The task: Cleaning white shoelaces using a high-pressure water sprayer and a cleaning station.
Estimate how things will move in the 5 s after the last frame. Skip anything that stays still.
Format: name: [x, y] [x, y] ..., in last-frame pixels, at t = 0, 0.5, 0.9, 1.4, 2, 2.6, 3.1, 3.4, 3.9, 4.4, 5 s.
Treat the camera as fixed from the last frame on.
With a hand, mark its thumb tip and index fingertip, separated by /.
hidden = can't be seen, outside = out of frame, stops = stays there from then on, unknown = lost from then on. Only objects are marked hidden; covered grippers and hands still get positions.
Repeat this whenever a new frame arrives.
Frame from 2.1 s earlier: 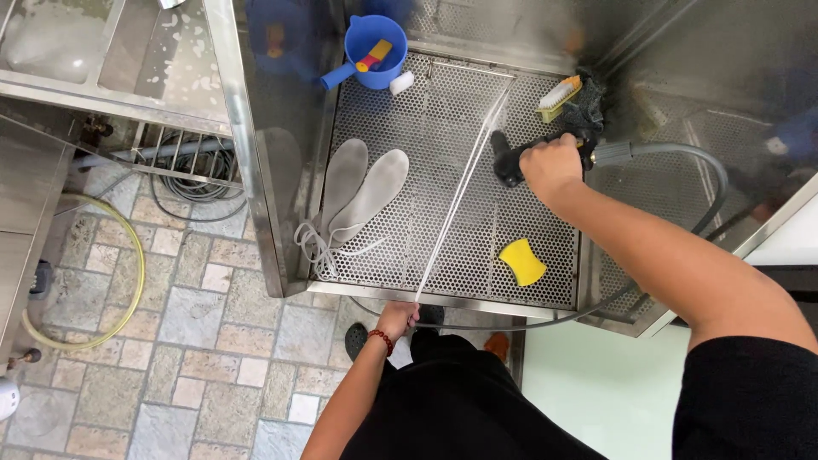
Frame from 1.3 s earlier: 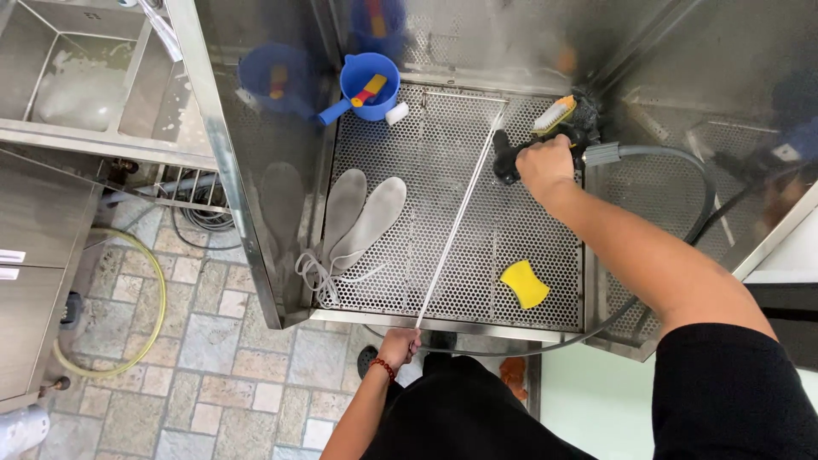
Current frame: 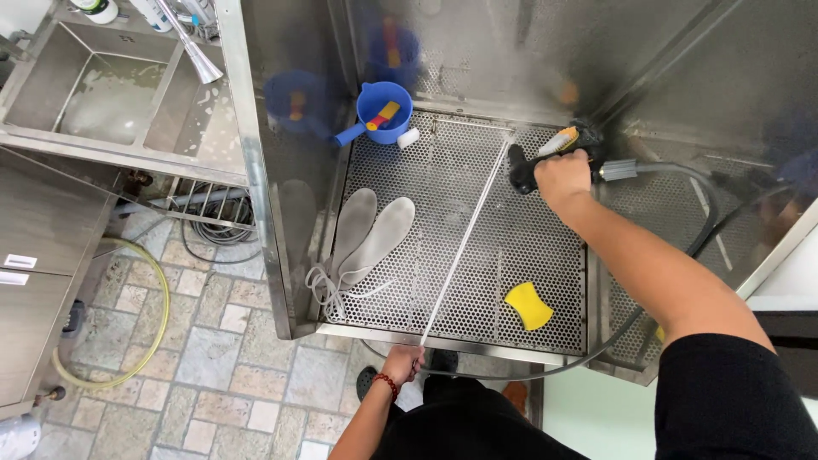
black and yellow spray gun: [539, 171] [528, 202] [513, 254] [492, 330] [497, 353] [500, 346] [502, 341] [507, 341] [506, 345] [501, 343] [499, 346]
long white shoelace: [464, 243] [460, 241] [454, 241] [458, 249] [456, 247] [454, 243] [451, 238] [456, 227] [455, 225] [443, 244] [446, 236]
left hand: [421, 345]/[420, 362] [422, 346]/[420, 362] [419, 350]/[418, 368] [419, 355]/[417, 370] [425, 354]/[426, 367] [413, 358]/[416, 372] [395, 344]/[395, 342] [402, 332]/[397, 331] [400, 335]/[393, 331] [397, 346]/[389, 335] [395, 333]/[395, 330]
right hand: [550, 177]/[553, 181] [538, 207]/[543, 209] [526, 258]/[529, 259] [513, 336]/[514, 337] [521, 365]/[520, 367] [521, 363]/[515, 354] [531, 359]/[526, 348] [539, 361]/[531, 346] [537, 366]/[527, 348] [531, 362]/[522, 345] [530, 367]/[520, 348]

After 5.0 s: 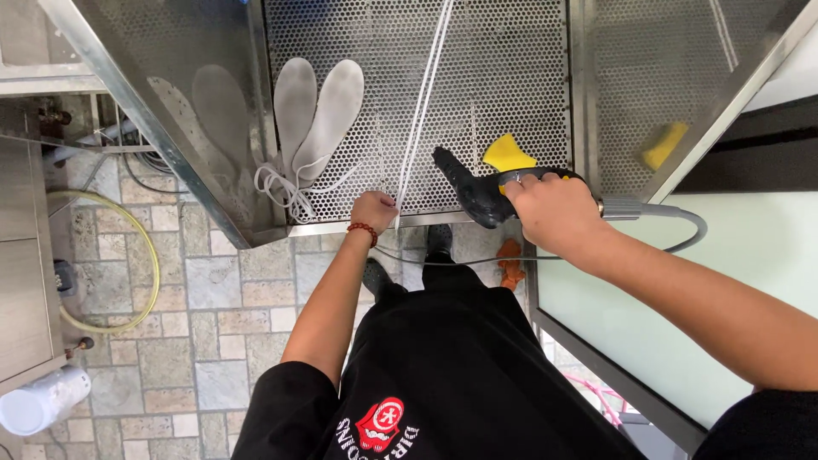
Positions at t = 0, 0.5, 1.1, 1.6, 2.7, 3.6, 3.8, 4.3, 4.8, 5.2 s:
black and yellow spray gun: [498, 195] [493, 206] [487, 217] [479, 239] [446, 255] [429, 279] [431, 291] [429, 269] [432, 237] [431, 231]
long white shoelace: [426, 89] [430, 88] [436, 91] [433, 90] [423, 101] [423, 108] [423, 101] [422, 107] [417, 105] [415, 104]
left hand: [392, 210]/[391, 207] [398, 217]/[392, 206] [389, 231]/[390, 228] [392, 232]/[394, 223] [388, 246]/[392, 238] stops
right hand: [535, 210]/[522, 193] [527, 217]/[514, 201] [520, 225]/[508, 213] [503, 244]/[500, 237] [472, 256]/[468, 251] [449, 293]/[454, 289] [451, 306]/[456, 302] [452, 280]/[454, 278] [456, 246]/[454, 243] [458, 243]/[457, 238]

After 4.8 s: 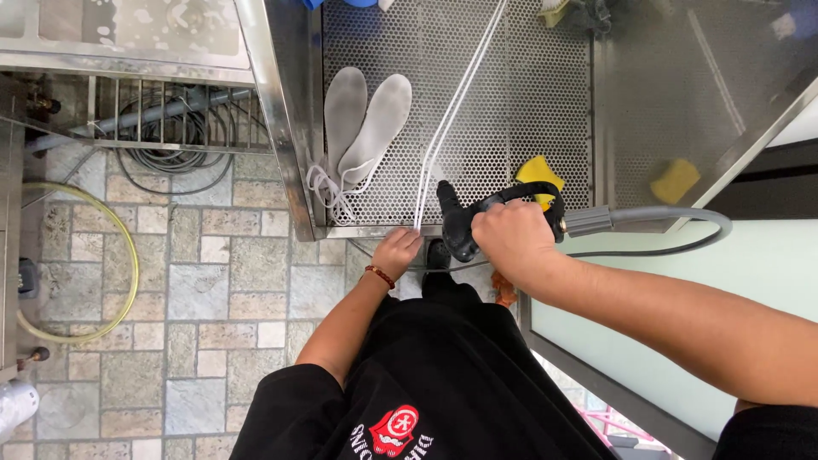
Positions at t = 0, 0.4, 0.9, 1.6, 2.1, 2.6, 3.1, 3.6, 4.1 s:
black and yellow spray gun: [476, 224] [477, 217] [476, 207] [492, 155] [485, 145] [505, 86] [512, 84] [509, 82] [512, 60]
long white shoelace: [454, 107] [451, 107] [447, 101] [442, 99] [441, 96] [447, 96] stops
left hand: [413, 246]/[419, 238] [414, 245]/[418, 238] [412, 233]/[414, 233] stops
right hand: [499, 233]/[498, 231] [503, 230]/[502, 225] [499, 216]/[498, 212] [511, 164]/[514, 160] [503, 149]/[506, 146] [521, 99]/[524, 98] [530, 93]/[532, 85] [528, 91]/[529, 85] [531, 69]/[532, 62]

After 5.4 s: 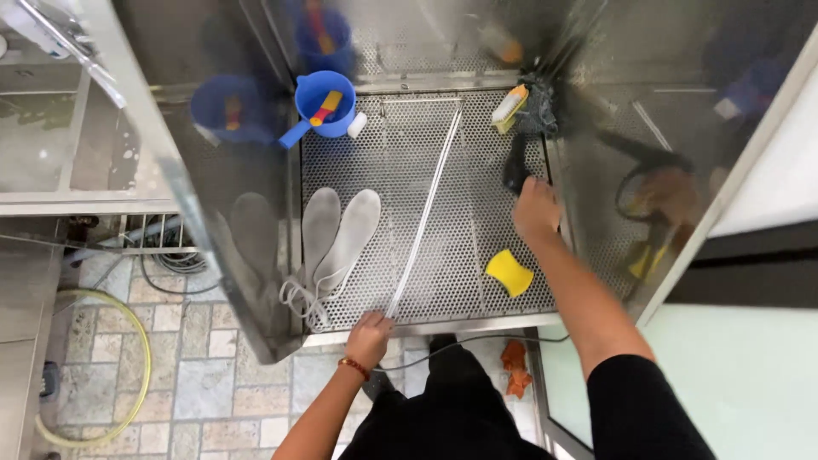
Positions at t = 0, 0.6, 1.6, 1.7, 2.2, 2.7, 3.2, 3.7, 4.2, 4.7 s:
black and yellow spray gun: [519, 176] [497, 224] stops
long white shoelace: [427, 211] [460, 130] [454, 153] [455, 152] [456, 149] [458, 153] [456, 153] [447, 123] [453, 137] [452, 158]
left hand: [385, 328]/[389, 323] [450, 153]/[442, 150] [425, 130]/[423, 128] [420, 130]/[419, 125] [425, 123]/[426, 120] [423, 117]/[424, 113] [418, 115]/[418, 115] [436, 144]/[433, 144] [434, 185]/[429, 185] [429, 210]/[426, 207]
right hand: [518, 200]/[530, 188] [469, 117]/[478, 120] [468, 120]/[474, 118] [466, 118]/[471, 114] [469, 121]/[470, 119] [473, 117]/[474, 111] [470, 108]/[472, 108] [465, 139]/[468, 140] [477, 167]/[474, 169] [481, 200]/[482, 193]

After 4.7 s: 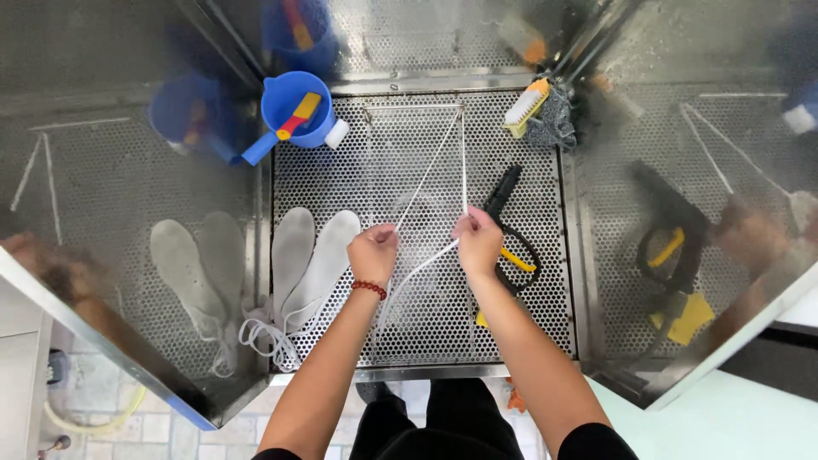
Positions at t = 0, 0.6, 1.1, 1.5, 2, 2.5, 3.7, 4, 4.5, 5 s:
long white shoelace: [429, 166] [430, 198] [418, 211] [419, 237] [432, 258] [441, 284] [449, 271] [441, 268] [434, 258] [446, 256]
left hand: [394, 234]/[391, 228] [400, 301]/[398, 296] [373, 312]/[371, 306] [377, 331]/[377, 321] [407, 369]/[404, 364] [421, 398]/[421, 396] [434, 390]/[436, 392] [428, 390]/[434, 393] [422, 381]/[428, 383] [429, 393]/[432, 394]
right hand: [464, 219]/[468, 209] [435, 299]/[437, 291] [440, 329]/[444, 322] [453, 381]/[454, 372] [449, 393]/[451, 387] [451, 414]/[453, 415] [450, 405]/[455, 397] [435, 270]/[450, 235] [433, 155]/[454, 130] [482, 292]/[511, 259]

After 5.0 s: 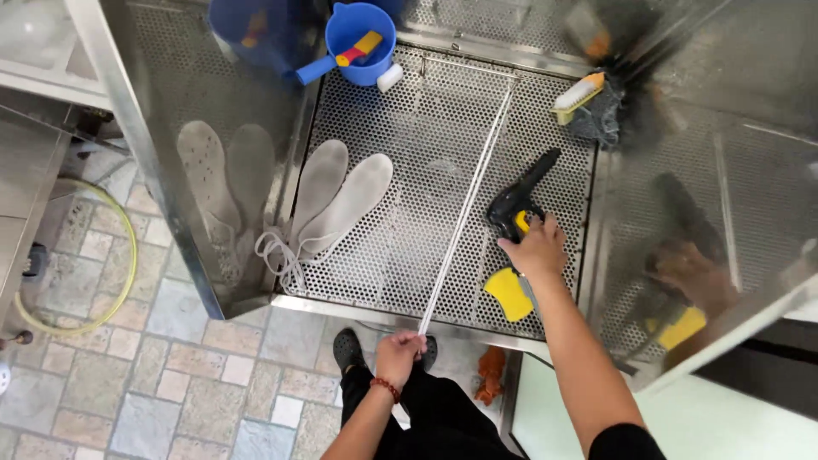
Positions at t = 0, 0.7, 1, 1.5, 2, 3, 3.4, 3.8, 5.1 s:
black and yellow spray gun: [516, 211] [532, 316] [489, 399] [471, 428] [476, 399] [460, 342] [474, 310] [482, 271] [503, 186]
long white shoelace: [468, 207] [469, 209] [463, 213] [462, 223] [462, 216] [454, 208] [455, 214] [452, 223] [454, 224]
left hand: [422, 339]/[425, 341] [413, 329]/[420, 329] [417, 326]/[420, 328] [416, 329]/[418, 328] [416, 333]/[419, 332] [416, 332]/[418, 336] [410, 337]/[414, 336] [403, 348]/[407, 347] [403, 350]/[405, 352]
right hand: [501, 244]/[536, 217] [541, 356]/[534, 332] [495, 436]/[488, 419] [478, 459]/[473, 445] [483, 437]/[481, 426] [456, 375]/[459, 373] [475, 333]/[479, 328] [478, 299]/[483, 294] [504, 204]/[507, 196]

